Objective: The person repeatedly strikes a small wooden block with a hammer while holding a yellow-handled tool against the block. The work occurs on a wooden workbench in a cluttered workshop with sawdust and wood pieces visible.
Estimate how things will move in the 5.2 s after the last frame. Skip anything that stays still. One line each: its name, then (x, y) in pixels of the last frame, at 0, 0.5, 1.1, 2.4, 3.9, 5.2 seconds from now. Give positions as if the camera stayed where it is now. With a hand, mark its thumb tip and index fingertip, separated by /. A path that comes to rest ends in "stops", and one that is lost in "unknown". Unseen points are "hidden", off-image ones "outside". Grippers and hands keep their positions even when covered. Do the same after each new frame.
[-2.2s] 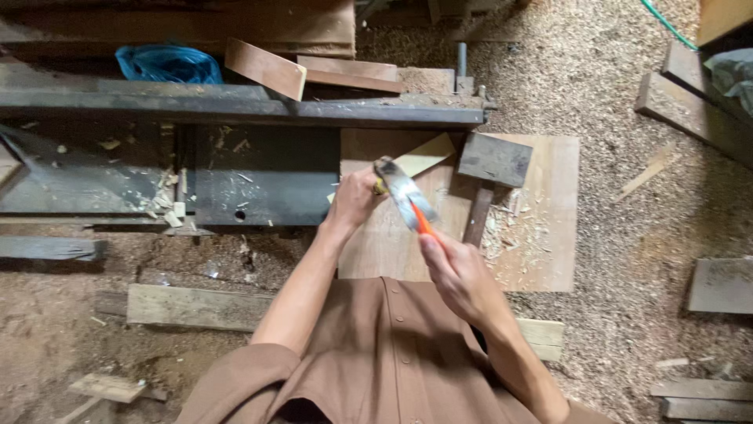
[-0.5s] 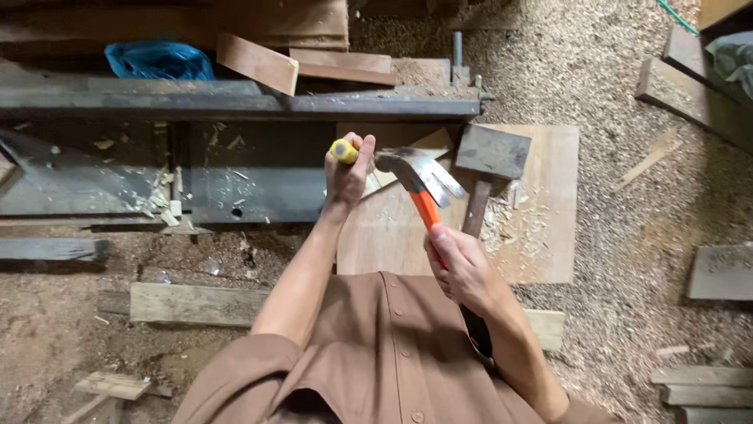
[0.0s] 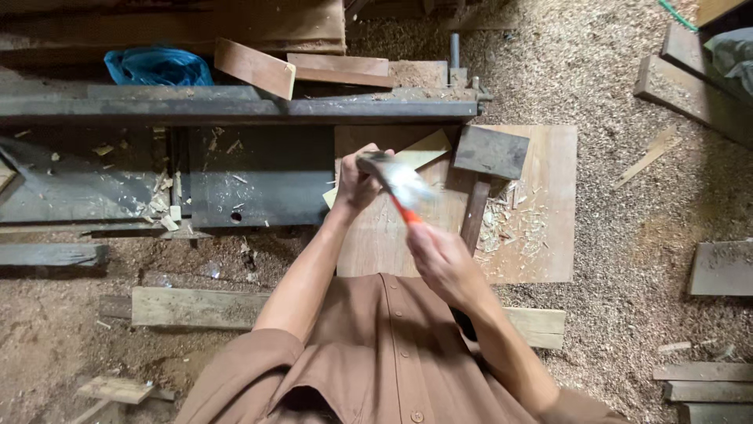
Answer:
claw hammer with orange handle: (414, 221) (407, 208) (411, 231) (429, 239) (446, 237) (419, 231)
yellow-handled chisel: (351, 156) (357, 160) (347, 158) (385, 167) (358, 165) (359, 183)
left hand: (390, 156)/(381, 169) (373, 161)/(379, 160) (373, 153)/(370, 162) (383, 186)/(390, 173) (380, 162)/(374, 176) (379, 182)/(385, 184)
right hand: (413, 224)/(412, 254) (414, 220)/(424, 244) (406, 227)/(408, 247) (421, 246)/(421, 273) (456, 250)/(457, 289) (420, 244)/(416, 262)

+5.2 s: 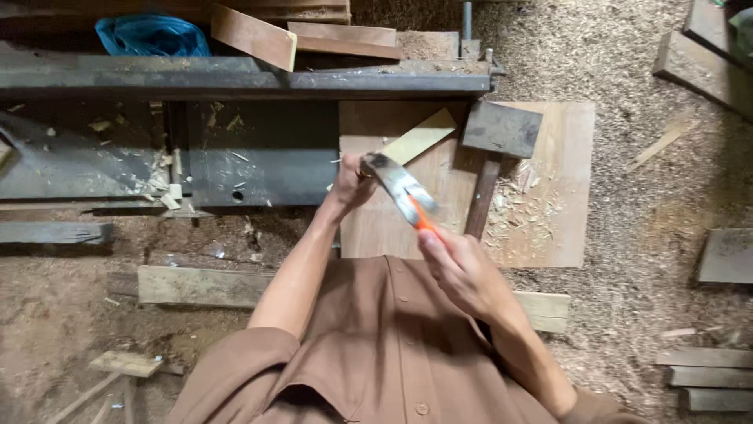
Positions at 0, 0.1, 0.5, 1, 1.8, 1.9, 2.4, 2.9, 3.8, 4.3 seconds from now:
claw hammer with orange handle: (425, 221) (433, 224) (433, 226) (423, 219) (414, 211) (411, 210) (424, 218) (422, 219) (417, 216) (426, 225)

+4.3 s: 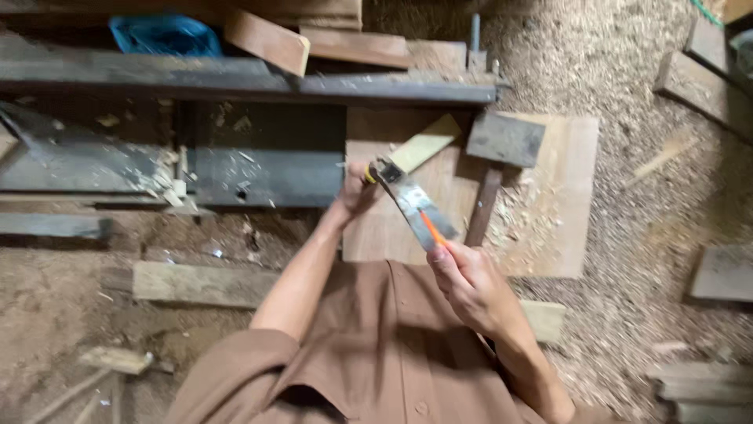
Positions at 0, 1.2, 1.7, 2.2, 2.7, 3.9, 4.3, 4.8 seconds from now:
claw hammer with orange handle: (433, 232) (440, 225) (434, 230) (418, 214) (424, 226) (419, 224) (418, 223) (415, 230)
yellow-handled chisel: (371, 175) (374, 163) (381, 172) (372, 163) (372, 160) (376, 177) stops
right hand: (432, 241)/(436, 270) (443, 232)/(440, 262) (436, 246)/(434, 268) (422, 230)/(426, 254) (424, 236)/(427, 268) stops

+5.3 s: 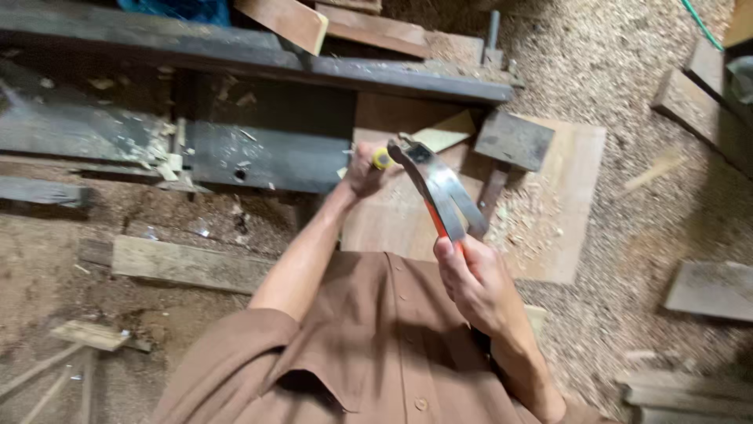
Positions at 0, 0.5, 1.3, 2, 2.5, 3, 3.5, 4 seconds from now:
claw hammer with orange handle: (445, 227) (449, 245) (442, 236) (430, 215) (436, 228) (461, 255) (459, 247) (435, 226)
left hand: (407, 165)/(404, 153) (401, 160)/(401, 157) (398, 155)/(392, 163) (405, 161)/(398, 166) (399, 161)/(406, 159) (406, 163)/(400, 165) (407, 161)/(405, 157) (401, 157)/(400, 160)
right hand: (442, 237)/(448, 267) (431, 259)/(427, 245) (451, 247)/(440, 279) (438, 225)/(435, 255) (442, 242)/(437, 279) (479, 255)/(446, 260) (468, 244)/(451, 271) (438, 232)/(442, 274)

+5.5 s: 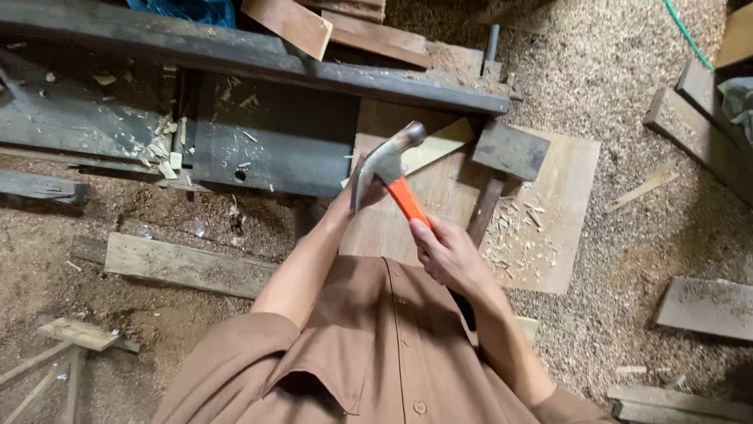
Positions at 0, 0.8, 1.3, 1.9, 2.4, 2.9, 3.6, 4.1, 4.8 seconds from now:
claw hammer with orange handle: (413, 212) (429, 213) (414, 207) (425, 204) (428, 211) (425, 214) (415, 212) (431, 214) (411, 207)
right hand: (416, 222)/(420, 244) (433, 227)/(431, 247) (416, 219)/(420, 241) (433, 222)/(426, 244) (437, 229)/(436, 256) (429, 231)/(429, 257) (425, 229)/(420, 251) (440, 234)/(436, 257) (415, 220)/(425, 241)

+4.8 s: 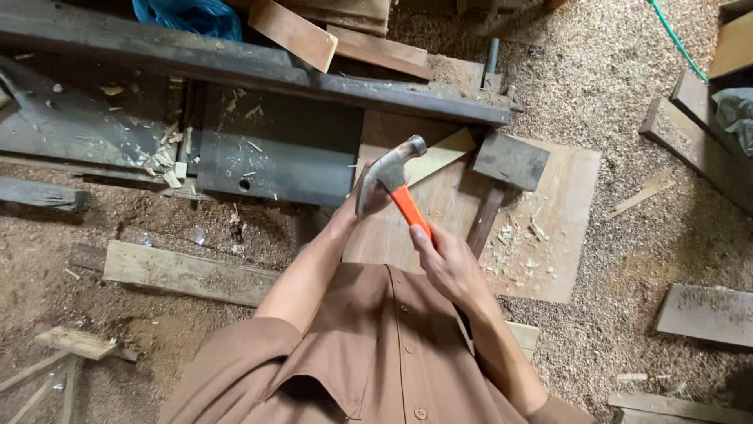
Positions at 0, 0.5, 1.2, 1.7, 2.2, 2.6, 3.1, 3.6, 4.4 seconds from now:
claw hammer with orange handle: (412, 214) (412, 221) (441, 221) (463, 230) (434, 225) (422, 207) (456, 207) (415, 215) (441, 220)
yellow-handled chisel: hidden hidden (374, 150) (383, 161) (366, 155) (352, 149) (373, 154) (361, 158) (340, 164)
left hand: (402, 176)/(400, 176) (405, 174)/(404, 175) (398, 157)/(388, 167) (399, 165)/(386, 175) (401, 177)/(394, 181) (381, 156)/(376, 165) (395, 159)/(387, 167) (392, 170)/(385, 175) (370, 165)/(366, 169)
right hand: (416, 227)/(425, 248) (414, 237)/(416, 259) (448, 241)/(443, 267) (473, 248)/(447, 265) (436, 239)/(434, 257) (435, 227)/(432, 250) (467, 230)/(458, 258) (424, 228)/(427, 243) (442, 250)/(448, 236)

